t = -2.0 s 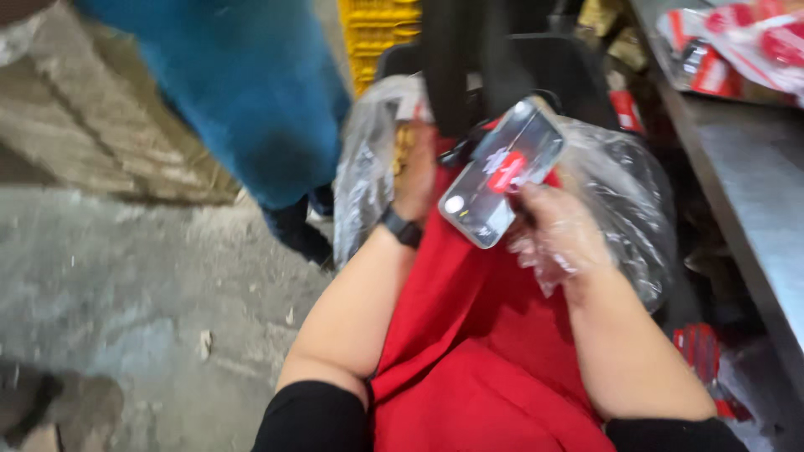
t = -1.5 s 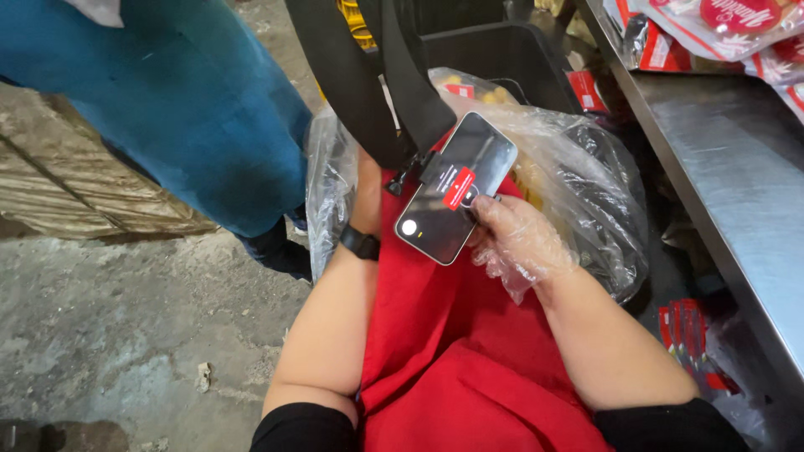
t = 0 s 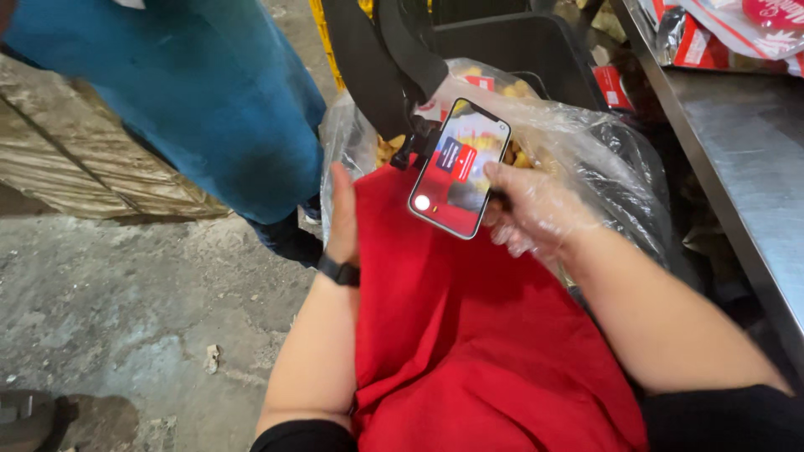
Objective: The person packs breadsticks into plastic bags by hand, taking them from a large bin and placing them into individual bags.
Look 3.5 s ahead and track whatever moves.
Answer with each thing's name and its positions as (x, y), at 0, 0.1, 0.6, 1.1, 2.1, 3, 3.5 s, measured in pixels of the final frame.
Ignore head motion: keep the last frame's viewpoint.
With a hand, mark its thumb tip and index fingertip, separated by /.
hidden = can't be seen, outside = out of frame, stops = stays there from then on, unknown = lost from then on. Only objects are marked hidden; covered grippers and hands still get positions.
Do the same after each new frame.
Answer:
smartphone with strap mount: (460, 168) (456, 163) outside hidden hidden hidden hidden
left hand: (335, 166)/(411, 159) (319, 200)/(378, 186) (255, 371)/(260, 373) (348, 347)/(322, 325) (352, 350)/(332, 324) (352, 343)/(334, 320) (359, 328)/(337, 299)
right hand: (488, 167)/(474, 199) (487, 160)/(480, 197) outside outside outside (404, 157)/(400, 180) (451, 195)/(445, 214)

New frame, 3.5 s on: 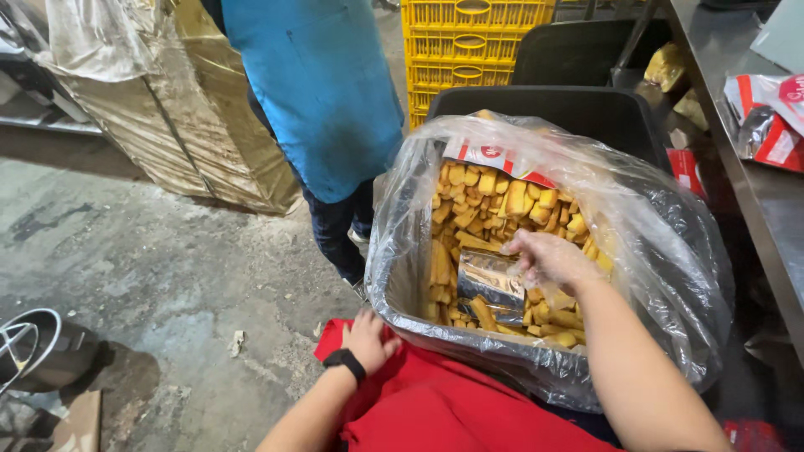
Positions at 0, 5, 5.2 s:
left hand: (399, 342)/(384, 309) outside outside
right hand: (521, 233)/(509, 251) (500, 254)/(504, 269) (505, 255)/(510, 268)

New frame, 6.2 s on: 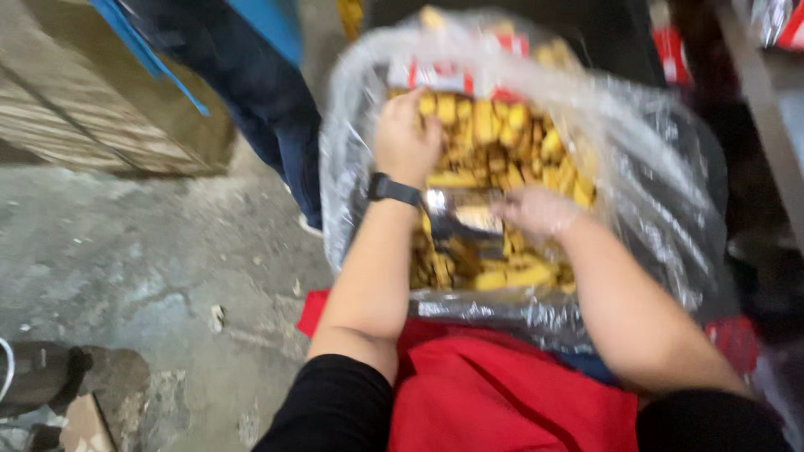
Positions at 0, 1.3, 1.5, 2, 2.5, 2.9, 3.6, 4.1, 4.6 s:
red and clear printed plastic bag: (465, 220) (503, 157) (516, 158) (483, 129) (506, 156) (503, 164) (475, 157) (481, 166) (490, 152)
left hand: (431, 116)/(423, 88) (471, 181)/(465, 172) (477, 171)/(479, 166) (465, 143)/(463, 140) (492, 174)/(488, 171) (499, 185)/(496, 186) (486, 173)/(477, 175) (492, 174)/(491, 170) (496, 188)/(488, 183)
right hand: (494, 211)/(510, 207) (522, 158)/(524, 153) (554, 131)/(543, 132) (529, 150)/(548, 134) (499, 167)/(495, 156) (502, 166)/(493, 162) (493, 181)/(493, 154) (498, 169)/(515, 141) (503, 182)/(505, 186)

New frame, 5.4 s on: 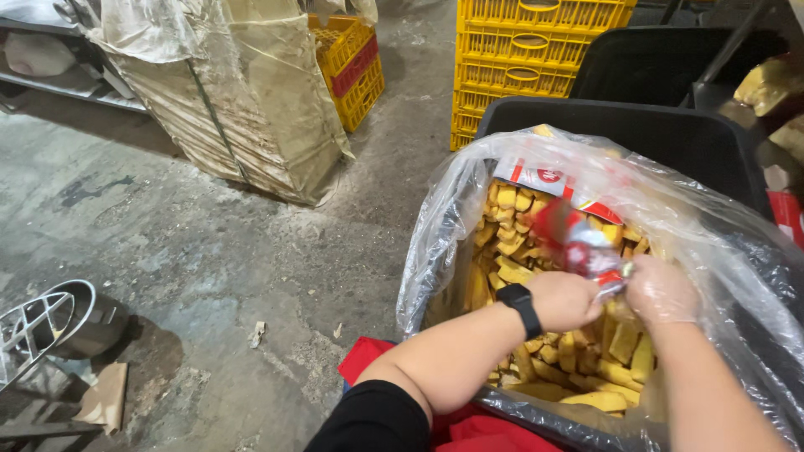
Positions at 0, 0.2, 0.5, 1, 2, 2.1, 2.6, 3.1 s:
red and clear printed plastic bag: (584, 249) (571, 253) (559, 250) (597, 254) (603, 251) (603, 249) (606, 250) (612, 245)
left hand: (591, 305)/(584, 305) (585, 283)/(576, 285) (588, 287)/(580, 288) (536, 229)/(521, 210) (532, 220)/(528, 214) (531, 220)/(524, 209) (522, 209)/(524, 212) (520, 214)/(515, 208)
right hand: (618, 278)/(621, 274) (611, 281)/(618, 270) (579, 284)/(590, 260) (650, 266)/(635, 250) (690, 258)/(667, 251) (694, 258)/(669, 251) (708, 252)/(672, 252) (718, 262)/(663, 261)

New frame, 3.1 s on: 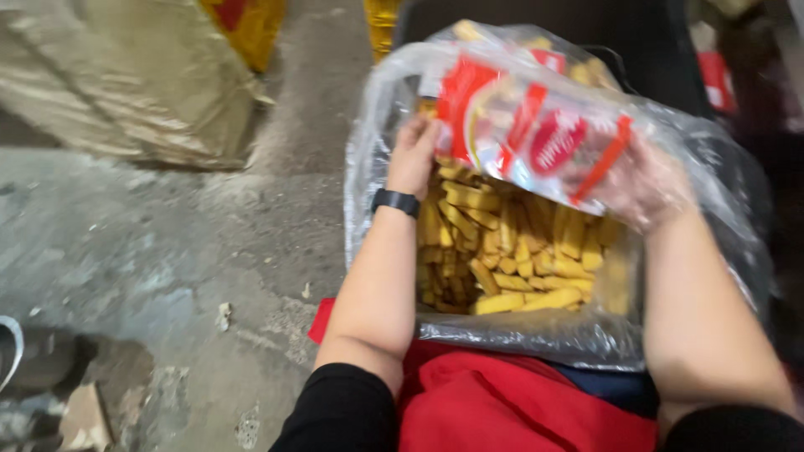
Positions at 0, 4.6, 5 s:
red and clear printed plastic bag: (534, 136) (475, 149) (468, 145)
left hand: (437, 128)/(431, 121) (454, 124)/(459, 120) (454, 116)/(451, 122)
right hand: (636, 126)/(586, 139) (534, 210)/(554, 177) (516, 222)/(541, 208)

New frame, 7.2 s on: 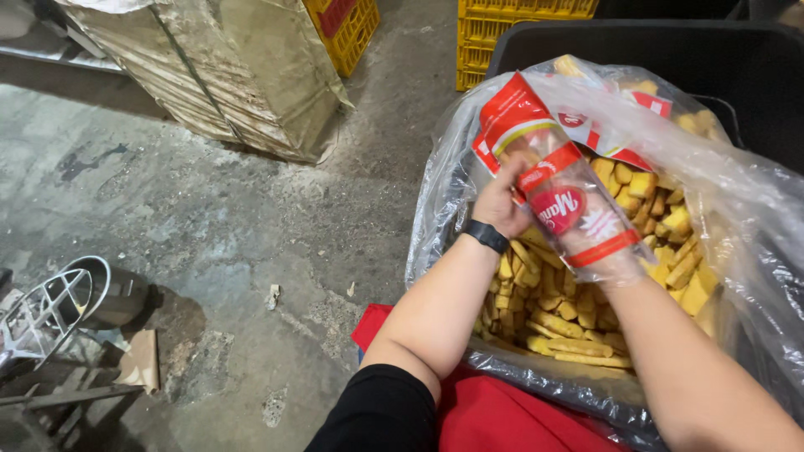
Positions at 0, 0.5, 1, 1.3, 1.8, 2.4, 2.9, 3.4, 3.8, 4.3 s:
red and clear printed plastic bag: (559, 182) (589, 189) (580, 178) (552, 151) (514, 144) (545, 148) (531, 142) (534, 146) stops
small bunch of golden breadsticks: (538, 172) (553, 168) (559, 157) (518, 135) (477, 130) (499, 141) (499, 132) (504, 134) stops
left hand: (514, 158)/(535, 149) (526, 160)/(543, 148) (535, 160)/(546, 145) (512, 138)/(518, 131) (463, 125)/(471, 117) (487, 132)/(490, 120) (487, 128)/(488, 117) (491, 126)/(491, 117) stops
right hand: (541, 206)/(545, 170) (590, 196)/(592, 169) (577, 201)/(585, 174) (599, 217)/(606, 190) (523, 270)/(523, 253) (500, 258)/(480, 230) (645, 272)/(625, 240) (637, 265)/(635, 244) (656, 252)/(652, 228) (677, 297)/(647, 269)

